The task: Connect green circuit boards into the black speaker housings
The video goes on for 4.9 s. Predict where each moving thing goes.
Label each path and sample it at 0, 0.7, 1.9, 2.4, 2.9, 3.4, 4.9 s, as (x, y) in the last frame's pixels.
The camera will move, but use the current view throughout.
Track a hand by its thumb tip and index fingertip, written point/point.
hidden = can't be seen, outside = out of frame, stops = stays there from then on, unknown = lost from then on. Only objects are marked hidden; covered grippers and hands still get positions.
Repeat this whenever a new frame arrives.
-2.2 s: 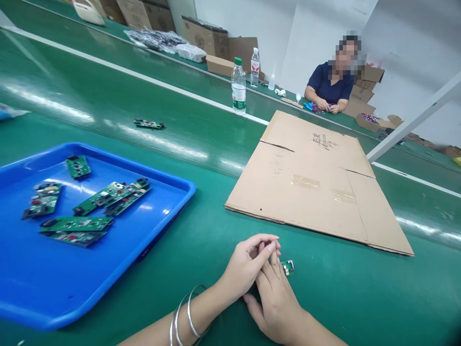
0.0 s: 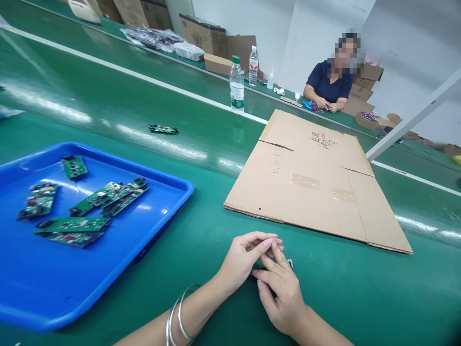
left hand: (276, 241)/(277, 240) (274, 243)/(276, 240) (274, 242)/(271, 244) (274, 244)/(276, 240) (273, 242)/(272, 244) (270, 238)/(273, 240) (254, 223)/(255, 232)
right hand: (264, 280)/(248, 274) (257, 283)/(245, 266) (256, 284)/(244, 266) (259, 279)/(246, 260) (256, 283)/(244, 262) (258, 277)/(249, 263) (265, 271)/(256, 267)

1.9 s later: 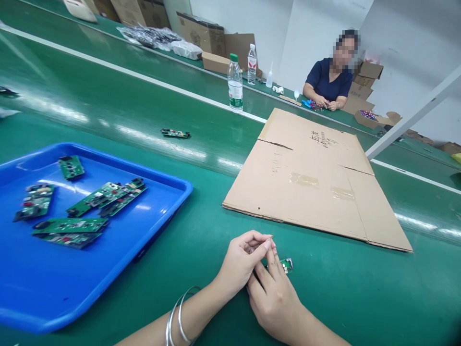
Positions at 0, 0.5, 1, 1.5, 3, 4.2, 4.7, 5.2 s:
long green circuit board: (175, 134) (175, 134) (175, 134) (175, 134) (175, 134) (209, 143) (195, 148) (139, 213)
left hand: (273, 241)/(270, 244) (273, 244)/(276, 239) (273, 242)/(271, 243) (269, 237)/(272, 239) (253, 223)/(255, 232) (214, 154)/(213, 145) (197, 152)/(198, 159) (220, 202)/(221, 203)
right hand: (256, 283)/(243, 265) (258, 279)/(245, 259) (255, 282)/(244, 262) (258, 277)/(248, 263) (264, 270)/(256, 267) unknown

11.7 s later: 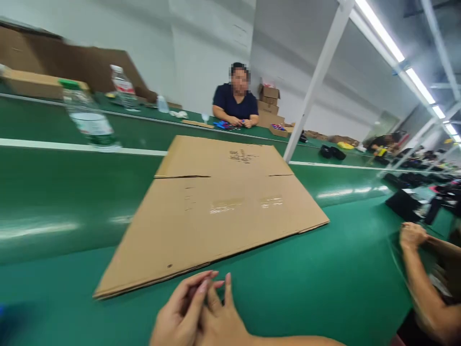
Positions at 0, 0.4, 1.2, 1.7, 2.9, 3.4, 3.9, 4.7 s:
right hand: outside/(164, 313) outside/(164, 316) outside/(161, 318) outside/(162, 314) outside/(171, 314) outside/(176, 309) (189, 340)/(176, 312) (188, 341)/(170, 309)

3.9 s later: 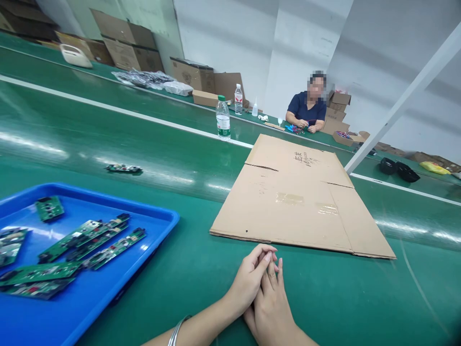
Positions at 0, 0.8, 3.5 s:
left hand: (274, 253)/(277, 254) (276, 258)/(277, 252) (175, 236)/(177, 219)

